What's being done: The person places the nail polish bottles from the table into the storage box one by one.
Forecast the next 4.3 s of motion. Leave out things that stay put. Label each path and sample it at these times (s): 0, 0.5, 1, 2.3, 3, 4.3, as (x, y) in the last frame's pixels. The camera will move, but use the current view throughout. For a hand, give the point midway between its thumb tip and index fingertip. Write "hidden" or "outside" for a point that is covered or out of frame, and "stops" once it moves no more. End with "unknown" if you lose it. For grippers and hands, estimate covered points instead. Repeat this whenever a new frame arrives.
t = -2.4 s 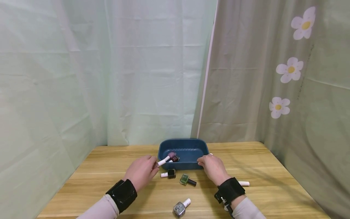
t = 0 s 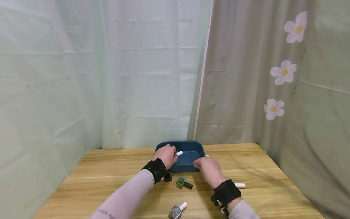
pinkish-brown nail polish bottle with white cap: (177, 155) (180, 157) (180, 159) (180, 162) stops

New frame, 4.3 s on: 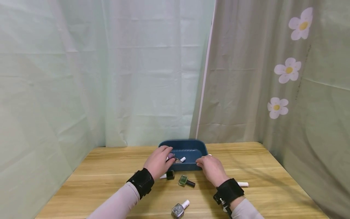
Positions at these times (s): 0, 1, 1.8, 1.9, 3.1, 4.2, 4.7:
left hand: (168, 155) (164, 173) (167, 181) (167, 181) (166, 183) (165, 180) (167, 170)

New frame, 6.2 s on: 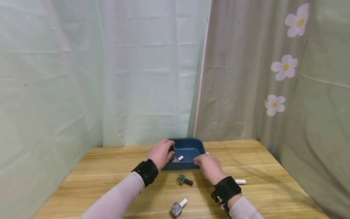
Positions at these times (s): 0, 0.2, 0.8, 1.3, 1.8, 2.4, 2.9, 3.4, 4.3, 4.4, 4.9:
black nail polish bottle with white cap: (171, 149) (171, 149) (170, 151) (169, 153) (169, 155) (169, 155) (169, 155) (168, 157) (167, 159) stops
left hand: (168, 149) (168, 149) (166, 151) (164, 155) (164, 158) (164, 158) (164, 158) (166, 155) (167, 157) (167, 159) (170, 167)

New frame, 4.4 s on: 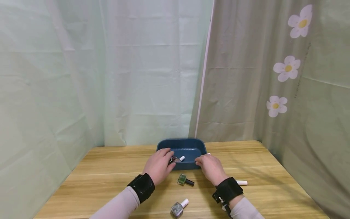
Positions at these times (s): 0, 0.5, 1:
left hand: (168, 159) (172, 167) (177, 186)

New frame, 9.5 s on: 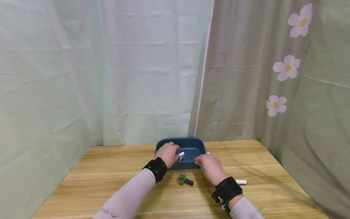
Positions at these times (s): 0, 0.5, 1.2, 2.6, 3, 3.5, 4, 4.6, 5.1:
left hand: (173, 153) (167, 156) (162, 163) stops
right hand: (190, 163) (190, 163) (190, 163) (189, 163) (188, 163) (194, 161) (204, 168) (213, 185) (218, 198)

